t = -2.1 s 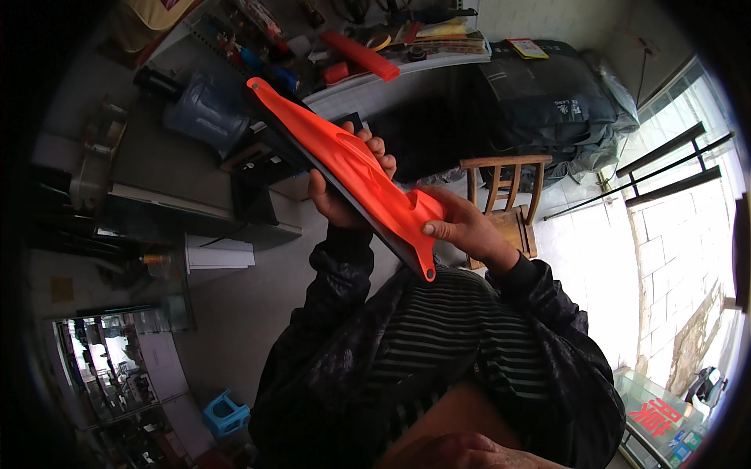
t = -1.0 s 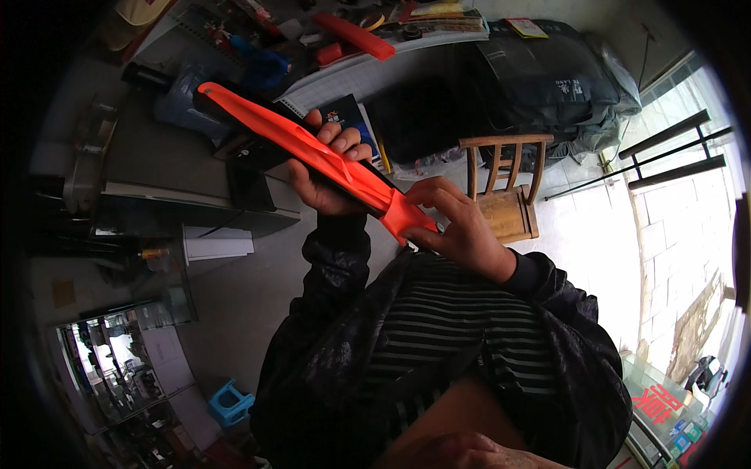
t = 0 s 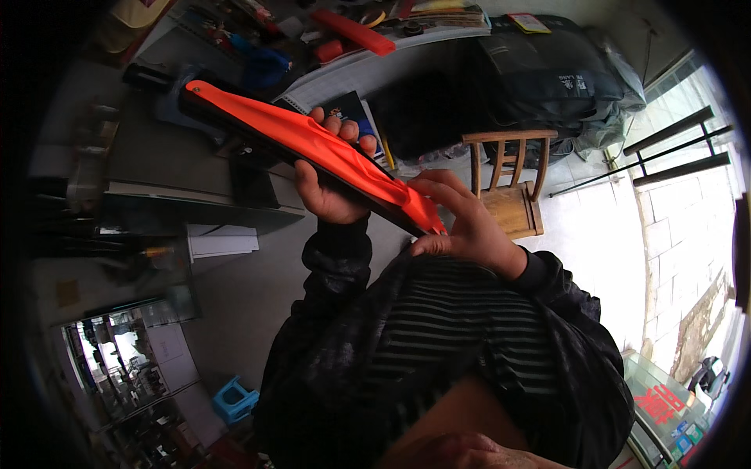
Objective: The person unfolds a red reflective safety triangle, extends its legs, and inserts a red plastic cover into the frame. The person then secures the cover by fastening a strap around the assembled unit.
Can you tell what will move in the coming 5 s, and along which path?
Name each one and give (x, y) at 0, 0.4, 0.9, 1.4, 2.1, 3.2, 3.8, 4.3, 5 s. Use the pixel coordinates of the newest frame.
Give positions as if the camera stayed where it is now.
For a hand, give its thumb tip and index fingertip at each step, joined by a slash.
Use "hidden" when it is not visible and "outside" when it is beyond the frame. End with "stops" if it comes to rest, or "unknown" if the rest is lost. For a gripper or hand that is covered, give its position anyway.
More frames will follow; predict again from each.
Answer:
folded orange and black warning triangle: (315, 155) (324, 166) (327, 159) (319, 151) (319, 148) (331, 144) (341, 144) (318, 154) (298, 175)
left hand: (286, 173)/(313, 110) (265, 178)/(308, 110) (273, 172)/(314, 105) (287, 161)/(311, 107) (302, 170)/(325, 105) (316, 165)/(338, 108) (332, 168)/(353, 108) (301, 179)/(317, 114) (274, 216)/(294, 130)
right hand: (415, 244)/(412, 189) (426, 201)/(419, 193) (427, 194)/(421, 184) (415, 227)/(426, 198) (422, 216)/(420, 176) (436, 200)/(430, 183) (431, 198)/(434, 185) (421, 227)/(421, 205) (417, 223)/(422, 201)

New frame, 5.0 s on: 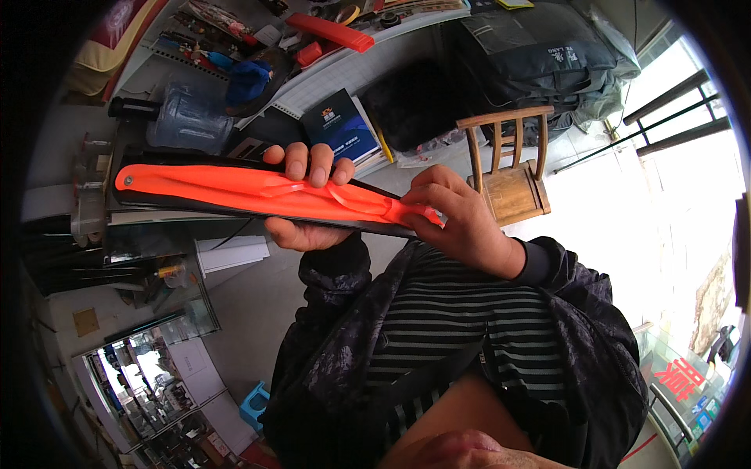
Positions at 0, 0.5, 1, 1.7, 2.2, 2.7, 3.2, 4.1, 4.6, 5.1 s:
folded orange and black warning triangle: (279, 193) (295, 161) (297, 150) (289, 190) (322, 170) (346, 133) (339, 129) (328, 117) (305, 106) (285, 149)
left hand: (260, 239)/(267, 151) (278, 164)/(282, 127) (260, 186)/(305, 123) (263, 179)/(274, 176) (284, 144)/(316, 120) (328, 159)/(364, 107) (368, 141)/(363, 116) (348, 120)/(343, 104) (326, 108)/(323, 98) (311, 161)/(303, 150)
right hand: (408, 224)/(409, 202) (405, 225)/(406, 197) (420, 197)/(418, 178) (404, 226)/(398, 174) (404, 236)/(387, 233) (410, 210)/(400, 198) (404, 202)/(400, 190) (354, 176)/(363, 169) (372, 63)/(378, 44) (346, 51)/(358, 36)

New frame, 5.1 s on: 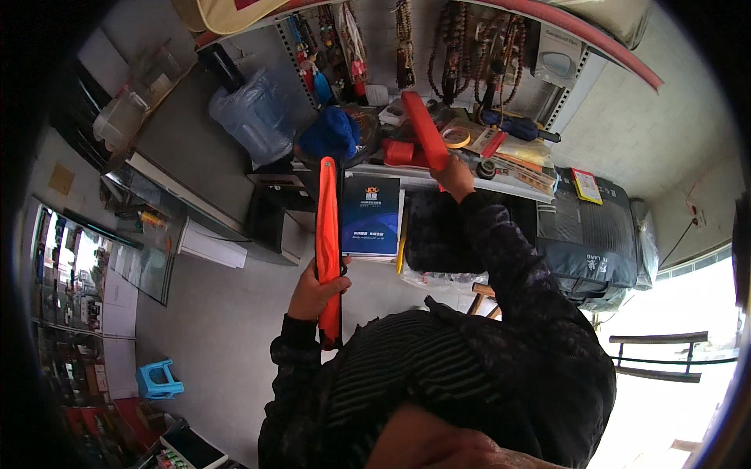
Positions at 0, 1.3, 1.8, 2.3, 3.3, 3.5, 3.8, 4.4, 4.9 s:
folded orange and black warning triangle: (330, 252) (458, 362) (484, 411) (485, 418) (480, 397) (477, 399) (471, 404) (457, 421) (445, 423)
long red plastic case: (427, 132) (599, 402) (616, 458) (621, 450) (623, 431) (624, 427) (619, 426) (593, 464) outside
left hand: (347, 283)/(344, 263) (419, 392)/(446, 366) (450, 439)/(470, 413) (450, 450)/(471, 422) (444, 432)/(460, 396) (444, 432)/(455, 392) (443, 434)/(457, 395) (433, 430)/(455, 409) (420, 423)/(451, 414)
right hand: (431, 169)/(450, 160) (565, 396)/(559, 367) (605, 443)/(601, 422) (611, 437)/(618, 410) (601, 423)/(613, 386) (596, 422)/(609, 383) (587, 427)/(603, 380) (558, 454)/(577, 420) (547, 461)/(561, 431)

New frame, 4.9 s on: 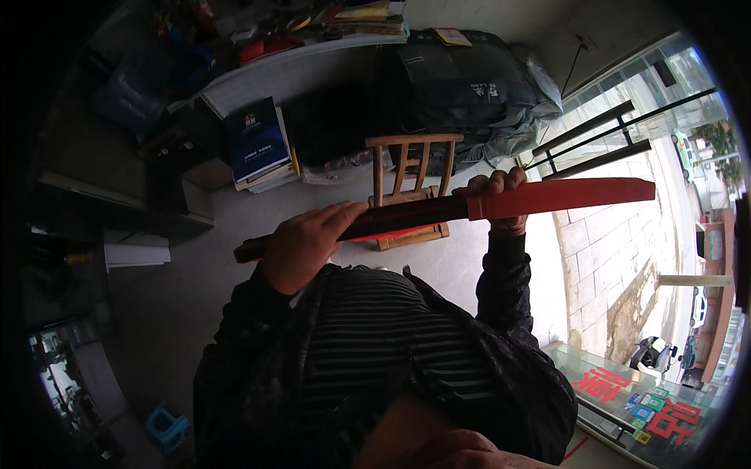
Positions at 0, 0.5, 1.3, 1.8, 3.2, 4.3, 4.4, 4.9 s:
folded orange and black warning triangle: (366, 224) (363, 223) (354, 213) (348, 208) (326, 220) (320, 221) (320, 220) (327, 217)
long red plastic case: (562, 196) (528, 154) (445, 114) (434, 102) (384, 119) (364, 105) (366, 105) (377, 105)
left hand: (342, 243)/(362, 203) (353, 252)/(357, 209) (361, 234)/(361, 215) (357, 225)/(356, 217) (335, 228)/(341, 219) (309, 218)/(340, 206) (310, 217)/(342, 206) (325, 207)/(347, 205)
right hand: (518, 227)/(508, 183) (479, 196)/(455, 157) (398, 160)/(388, 154) (384, 158)/(377, 151) (335, 181)/(337, 178) (342, 172)/(337, 152) (343, 171)/(338, 151) (351, 167)/(346, 149)

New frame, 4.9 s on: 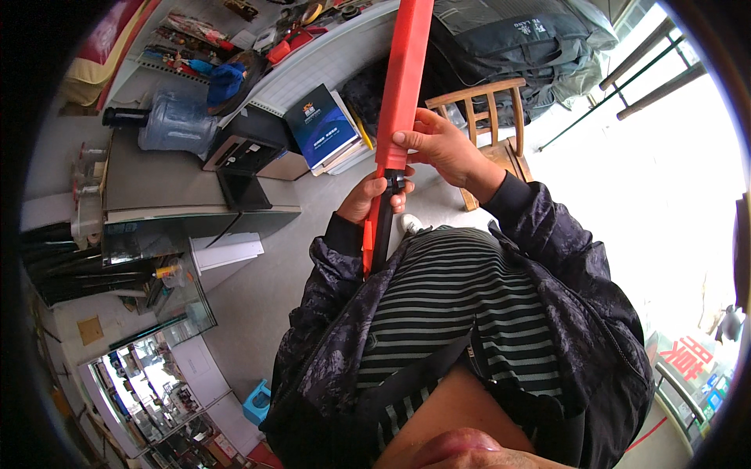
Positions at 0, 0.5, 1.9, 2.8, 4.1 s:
long red plastic case: (405, 67) (406, 66) (389, 66) (387, 68) (425, 61)
left hand: (379, 179)/(408, 172) (376, 173)/(411, 166) (360, 180)/(404, 166) (361, 181)/(404, 165) (393, 170)/(421, 172)
right hand: (395, 135)/(392, 117) (399, 128)/(397, 116) (392, 173)/(383, 104) (392, 171)/(381, 110) (407, 106)/(401, 105)

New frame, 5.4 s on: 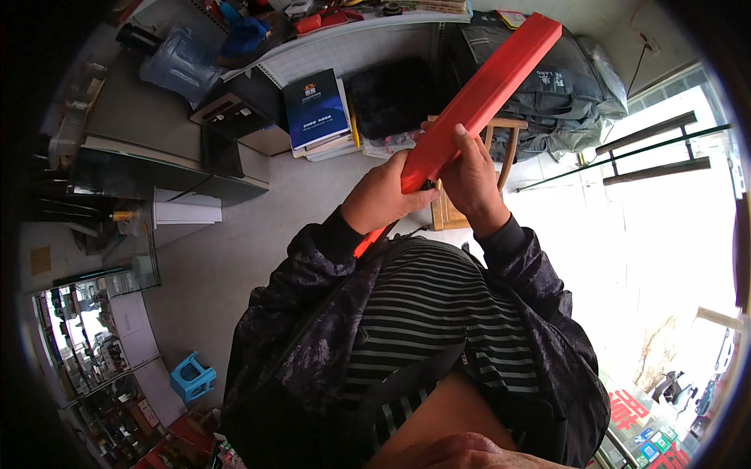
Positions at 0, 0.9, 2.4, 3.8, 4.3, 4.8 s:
folded orange and black warning triangle: (413, 184) (398, 194) (386, 207) (407, 189) (419, 188) (421, 188)
long red plastic case: (482, 96) (467, 110) (458, 109) (480, 90) (499, 91) (538, 84)
left hand: (436, 195)/(419, 164) (414, 171)/(417, 185) (395, 188)/(411, 184) (427, 170)/(430, 158) (417, 177)/(436, 179) (422, 196)/(425, 194)
right hand: (462, 126)/(442, 118) (434, 132)/(433, 135) (410, 179)/(419, 141) (454, 138)/(428, 122) (470, 127)/(447, 121) (512, 100)/(488, 97)

